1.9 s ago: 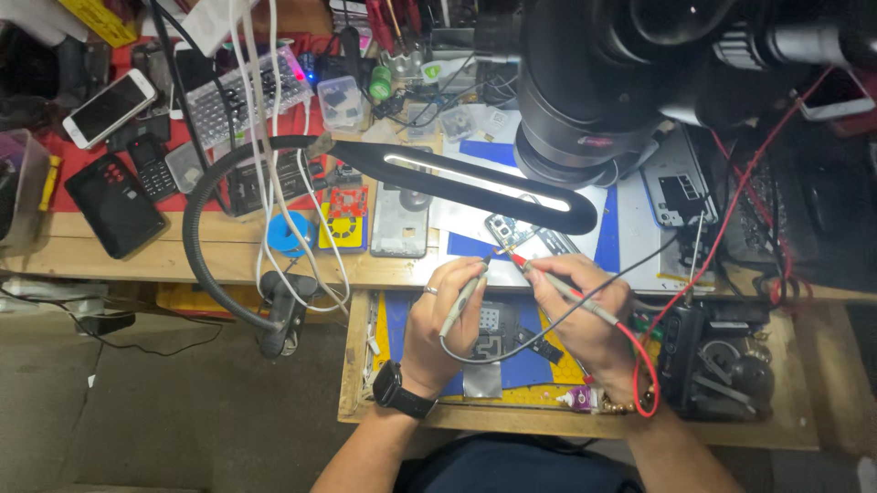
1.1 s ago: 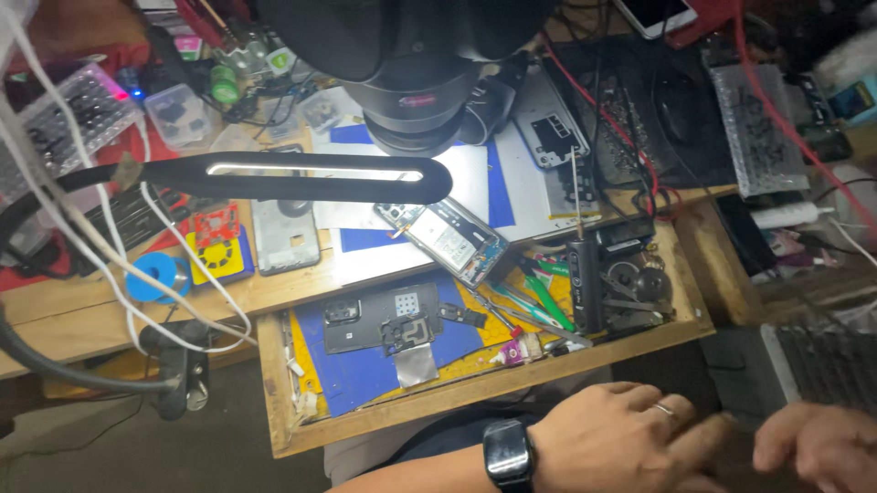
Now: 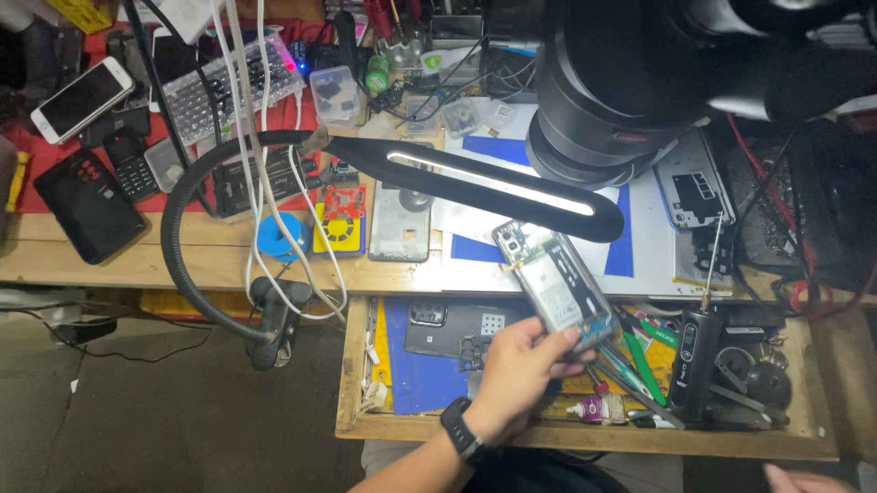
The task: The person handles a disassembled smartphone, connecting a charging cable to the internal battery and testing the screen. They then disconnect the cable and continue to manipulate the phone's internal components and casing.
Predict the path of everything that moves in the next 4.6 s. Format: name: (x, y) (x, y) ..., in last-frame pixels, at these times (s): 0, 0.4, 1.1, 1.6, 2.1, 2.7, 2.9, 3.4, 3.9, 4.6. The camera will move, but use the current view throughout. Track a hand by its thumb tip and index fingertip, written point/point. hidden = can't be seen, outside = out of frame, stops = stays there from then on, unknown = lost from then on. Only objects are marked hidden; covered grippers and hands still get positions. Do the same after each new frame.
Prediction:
disassembled smartphone: (555, 282) (550, 352) (514, 378) (513, 382) (526, 383) (531, 383) (534, 384) (520, 394) stops
left hand: (573, 331)/(585, 328) (547, 423)/(561, 411) (491, 356)/(496, 336) (489, 358)/(493, 357) (502, 358)/(506, 354) (520, 374)/(520, 354) (520, 375)/(518, 358) (502, 375)/(503, 339) (493, 378)/(482, 330) (494, 379)/(483, 331)
right hand: (758, 443)/(772, 430) (566, 360)/(553, 316) (525, 382)/(516, 348) (526, 388)/(518, 357) (534, 358)/(521, 342) (533, 356)/(525, 342) (534, 358)/(526, 343) (512, 367)/(511, 359) stops

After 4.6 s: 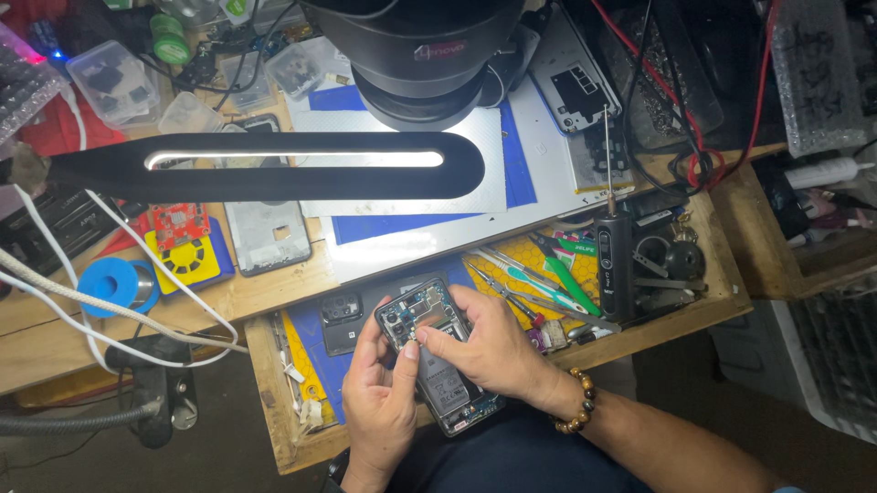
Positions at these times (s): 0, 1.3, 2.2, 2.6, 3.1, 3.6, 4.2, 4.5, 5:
disassembled smartphone: (440, 355) (437, 344) (430, 343) stops
left hand: (413, 345)/(390, 299) (405, 334)/(383, 286) (399, 334)/(375, 282) (398, 335)/(375, 285) (396, 335)/(373, 283) (396, 336)/(373, 284) (397, 337)/(382, 289) stops
right hand: (420, 333)/(422, 316) (431, 318)/(422, 301) (428, 313)/(416, 304) (425, 317)/(414, 302) (426, 316)/(416, 298) (422, 319)/(411, 300) stops

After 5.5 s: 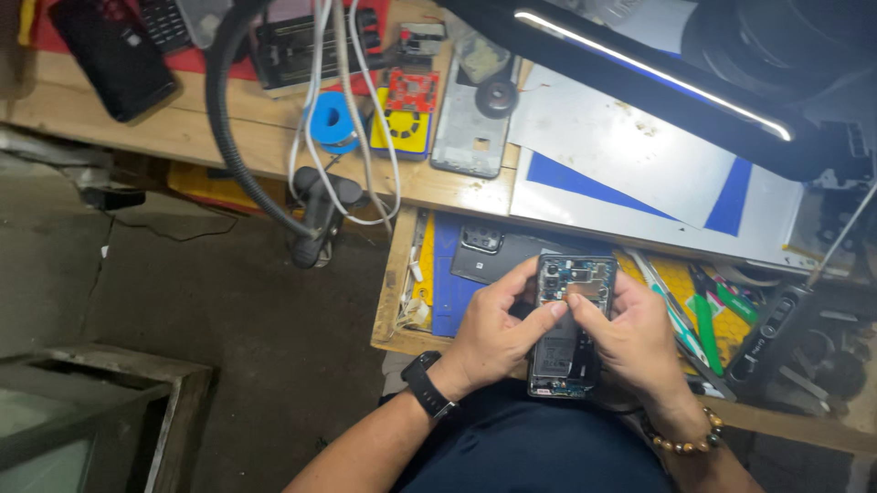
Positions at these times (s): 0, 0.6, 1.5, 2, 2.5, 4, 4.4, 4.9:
disassembled smartphone: (570, 326) (555, 328) (550, 331) (551, 331) (575, 260) (605, 185) stops
beige charging cable with yellow tag: (351, 123) (351, 123) (351, 123) (351, 123) (351, 123) (433, 357) (427, 378) (404, 336)
left hand: (560, 309)/(561, 263) (542, 301)/(543, 264) (539, 300)/(540, 268) (539, 302)/(539, 268) (406, 260)/(401, 258) (346, 251)/(387, 279) (379, 279)/(398, 277) (529, 309)/(515, 272)
right hand: (574, 299)/(568, 280) (567, 314)/(562, 286) (559, 316)/(556, 290) (559, 316)/(556, 289) (592, 274)/(584, 253) (584, 483)/(568, 464) outside (598, 316)/(583, 312)

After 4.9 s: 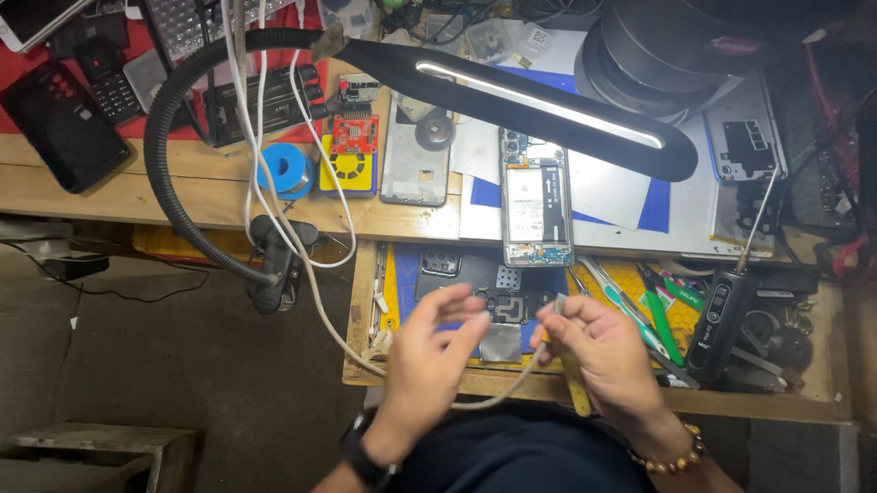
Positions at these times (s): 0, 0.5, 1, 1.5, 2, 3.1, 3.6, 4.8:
disassembled smartphone: (536, 196) (537, 199) (537, 203) (529, 212) (535, 270) (498, 267) (459, 275) hidden
beige charging cable with yellow tag: (356, 359) (354, 351) (356, 345) (358, 350) (323, 372) (303, 365) (306, 350) hidden
left hand: (481, 320)/(467, 287) (532, 246)/(543, 262) (530, 247)/(544, 261) (530, 268)/(543, 283) (517, 328)/(528, 326) (539, 308)/(495, 235) (442, 269)/(477, 227) unknown
right hand: (551, 319)/(538, 318) (532, 290)/(522, 289) (532, 291)/(523, 293) (536, 307)/(527, 310) (574, 291)/(555, 271) (536, 307)/(523, 280) (543, 313)/(540, 277) (521, 330)/(515, 303)

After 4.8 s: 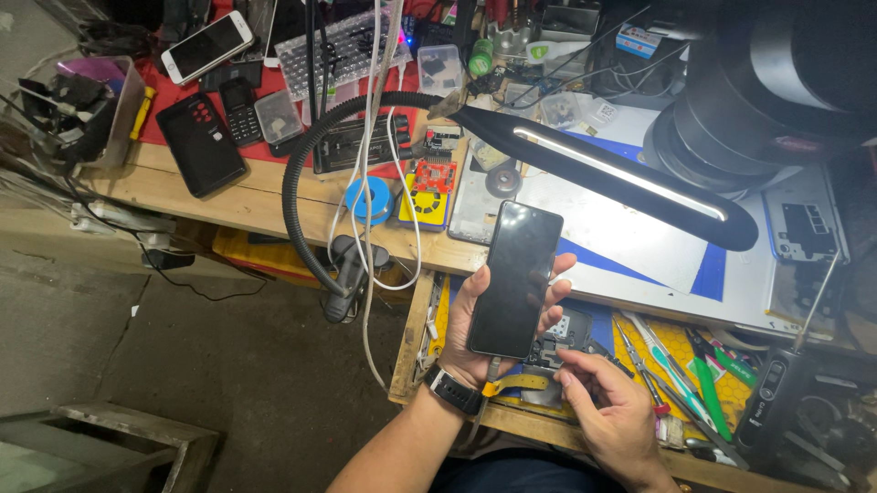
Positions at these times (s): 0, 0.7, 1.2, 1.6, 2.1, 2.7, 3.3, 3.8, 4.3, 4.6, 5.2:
disassembled smartphone: hidden (516, 281) (516, 280) (518, 281) (525, 293) (523, 294) (524, 293) (526, 292) (523, 289) (522, 286) (532, 295)
beige charging cable with yellow tag: hidden (369, 360) (375, 359) (382, 355) (390, 332) stops
right hand: (564, 381)/(560, 353) (561, 380)/(557, 355) (559, 380)/(555, 356) (560, 380)/(555, 357) (560, 381)/(557, 358) (560, 381)/(556, 358) (560, 382)/(555, 358) (560, 381)/(555, 357) (561, 379)/(556, 355) (573, 382)/(597, 332) (525, 383)/(555, 285)

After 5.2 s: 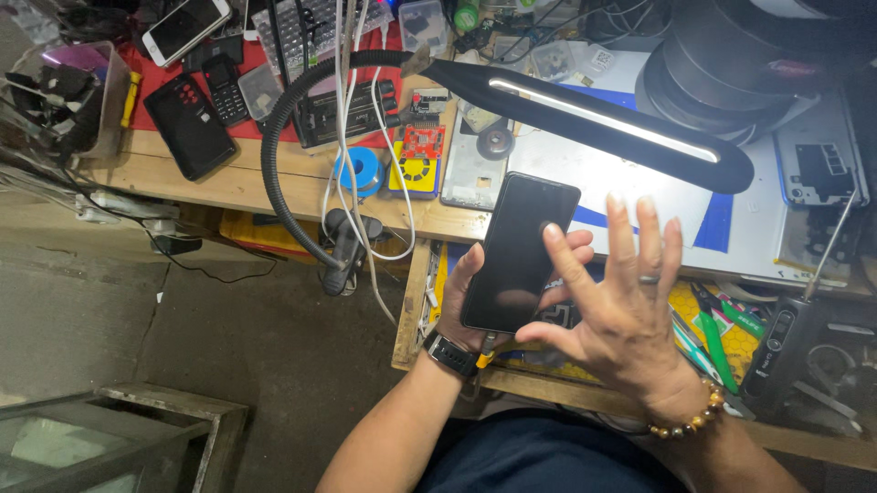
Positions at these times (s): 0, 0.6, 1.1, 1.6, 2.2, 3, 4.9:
disassembled smartphone: (521, 255) (529, 260) (529, 261) (538, 263) (534, 267) (527, 253) (500, 243)
left hand: (468, 244)/(556, 220) (481, 248)/(557, 225) (485, 248)/(546, 241) (490, 253)/(549, 233) (491, 254)/(552, 247) (488, 243)/(567, 222) (458, 227)/(532, 204)
right hand: (518, 342)/(545, 243) (523, 326)/(552, 223) (512, 336)/(529, 237) (514, 377)/(513, 288) (518, 365)/(525, 270) (562, 353)/(572, 337) (552, 355)/(557, 345)

